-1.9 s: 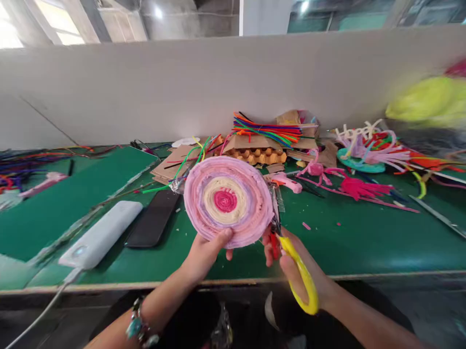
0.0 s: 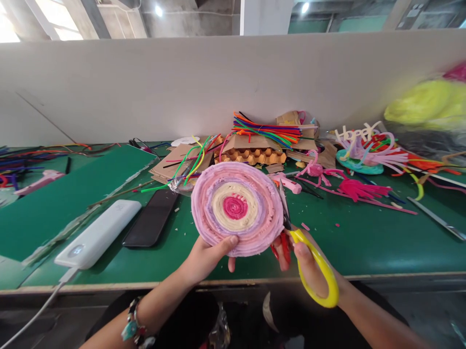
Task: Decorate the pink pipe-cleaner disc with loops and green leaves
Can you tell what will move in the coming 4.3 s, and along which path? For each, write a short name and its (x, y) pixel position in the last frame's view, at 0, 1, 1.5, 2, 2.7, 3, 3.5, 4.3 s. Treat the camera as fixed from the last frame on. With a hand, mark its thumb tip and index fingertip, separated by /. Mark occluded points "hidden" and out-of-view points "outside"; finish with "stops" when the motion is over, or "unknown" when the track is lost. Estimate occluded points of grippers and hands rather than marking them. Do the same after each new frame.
pink spiral pipe-cleaner disc: (237, 208) (236, 208) (237, 211) (236, 209) (235, 211) (237, 213) (246, 227) (227, 218)
scissors with yellow and red handles: (296, 240) (298, 236) (299, 236) (299, 239) (301, 239) (299, 234) (306, 222) (285, 249)
left hand: (241, 235)/(237, 258) (236, 237)/(230, 248) (238, 239)/(230, 250) (234, 238)/(228, 245) (231, 240)/(227, 245) (234, 240)/(226, 250) (235, 249)/(234, 236) (209, 205)/(206, 203)
right hand: (297, 240)/(280, 252) (293, 233)/(292, 252) (298, 237)/(289, 251) (301, 244)/(283, 247) (301, 246)/(293, 251) (299, 236)/(290, 246) (279, 227)/(278, 225) (284, 259)/(267, 253)

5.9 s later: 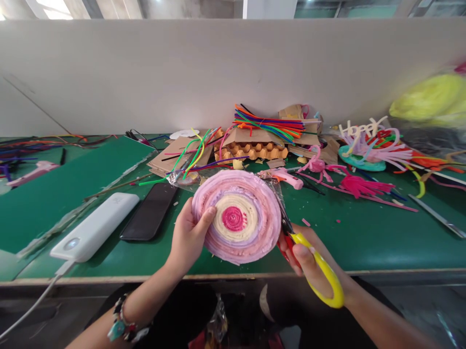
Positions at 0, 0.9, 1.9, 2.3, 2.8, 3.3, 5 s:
scissors with yellow and red handles: (296, 242) (297, 239) (298, 240) (298, 240) (296, 238) (297, 233) hidden
left hand: (215, 204)/(211, 207) (219, 205)/(216, 204) (220, 208)/(216, 207) (219, 208)/(216, 204) (219, 208)/(215, 204) (223, 210)/(217, 208) (225, 223)/(222, 205)
right hand: (294, 243)/(282, 252) (298, 245)/(286, 256) (298, 241)/(286, 254) (294, 237)/(290, 258) (292, 238)/(288, 258) (294, 231)/(293, 248) unknown

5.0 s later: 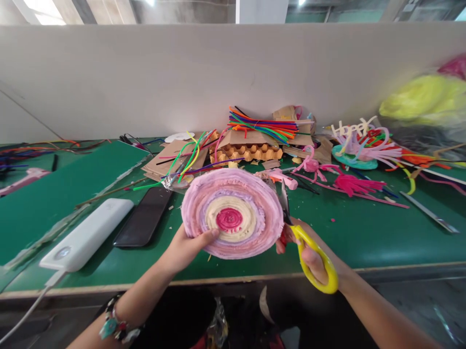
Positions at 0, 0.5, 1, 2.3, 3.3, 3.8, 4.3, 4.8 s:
pink spiral pipe-cleaner disc: (232, 215) (232, 219) (233, 217) (230, 215) (235, 221) (235, 222) (238, 227) (238, 228)
scissors with yellow and red handles: hidden (299, 236) hidden (301, 240) (305, 242) (307, 244) stops
left hand: (220, 226)/(217, 208) (221, 230)/(219, 214) (222, 229)/(219, 208) (221, 226)/(216, 204) (223, 231)/(221, 209) (222, 233)/(221, 207) (223, 237)/(224, 212) (222, 238)/(225, 215)

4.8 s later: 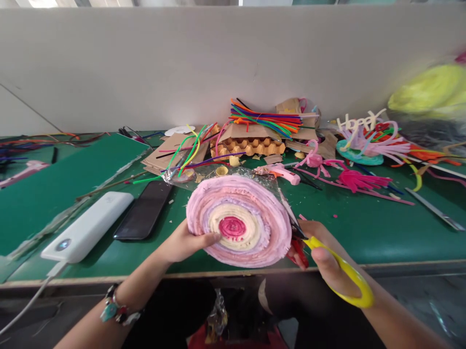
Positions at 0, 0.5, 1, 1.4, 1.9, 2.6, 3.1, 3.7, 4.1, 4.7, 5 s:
scissors with yellow and red handles: (310, 244) (307, 243) (306, 245) (306, 245) (308, 246) (304, 239) (301, 238) (300, 239) (302, 240) (303, 240) (306, 240)
left hand: (222, 233)/(225, 210) (219, 229)/(221, 206) (222, 234)/(225, 206) (221, 235)/(225, 209) (224, 240)/(227, 222) (221, 237)/(224, 216) (220, 236)/(222, 214) (219, 232)/(219, 206) (221, 234)/(222, 208) (223, 232)/(221, 207) (223, 235)/(225, 211)
right hand: (317, 252)/(301, 259) (310, 250)/(306, 261) (309, 253)/(293, 256) (312, 253)/(307, 259) (310, 258)/(286, 264) (309, 258)/(259, 223) (303, 255)/(293, 250) (301, 257)/(269, 232) (306, 257)/(270, 236) (305, 259)/(292, 250) (298, 250)/(308, 256)

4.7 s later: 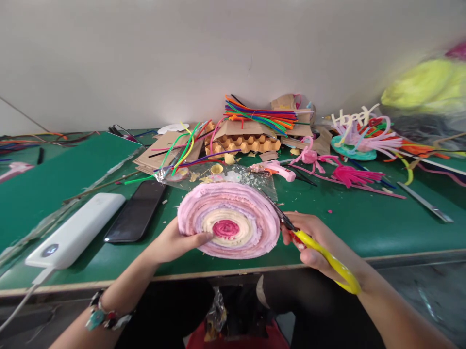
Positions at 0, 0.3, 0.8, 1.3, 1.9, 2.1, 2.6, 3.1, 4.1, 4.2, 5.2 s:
pink spiral pipe-cleaner disc: (228, 222) (230, 224) (226, 221) (226, 224) (227, 226) (226, 228) (227, 232) (228, 230) (234, 241) (236, 249) (222, 211)
scissors with yellow and red handles: (299, 237) (302, 236) (294, 237) (295, 239) (297, 240) (299, 242) (302, 240) (297, 241) (287, 219) (282, 227) (288, 234)
left hand: (217, 231)/(217, 206) (218, 234)/(220, 209) (215, 230)/(211, 201) (213, 230)/(212, 202) (211, 233)/(213, 210) (212, 233)/(210, 212) (212, 239)/(215, 216) (214, 237)/(218, 213) (219, 244)/(223, 241) (220, 246)/(223, 240) (214, 218)/(213, 198)
right hand: (301, 256)/(288, 247) (294, 247)/(304, 252) (307, 268)/(266, 232) (310, 268)/(273, 244) (314, 263)/(281, 257) (317, 263)/(284, 262) (322, 263)/(288, 259) (311, 264)/(282, 253) (280, 243)/(278, 236) (268, 253)/(273, 244) (292, 251)/(270, 238)

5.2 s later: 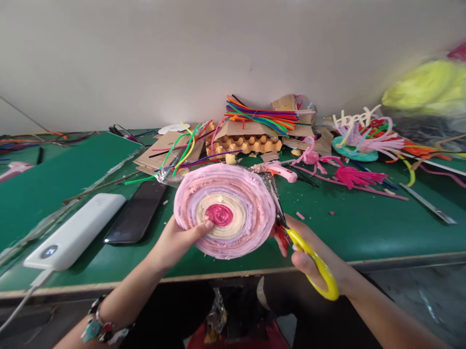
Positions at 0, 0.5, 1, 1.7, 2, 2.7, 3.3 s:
pink spiral pipe-cleaner disc: (224, 212) (227, 214) (227, 215) (228, 216) (229, 220) (212, 191) (229, 212)
scissors with yellow and red handles: (291, 237) (300, 239) (299, 237) (302, 237) (300, 224) (291, 212) (281, 211)
left hand: (216, 219)/(214, 199) (219, 223)/(216, 201) (218, 221)/(216, 199) (221, 224)/(220, 206) (223, 224)/(220, 204) (214, 212)/(213, 193) (212, 207)/(207, 188)
right hand: (296, 254)/(273, 240) (300, 250)/(293, 251) (297, 245)/(292, 253) (293, 236)/(302, 260) (301, 226)/(293, 243) (273, 216)/(281, 219) (295, 199)/(288, 201)

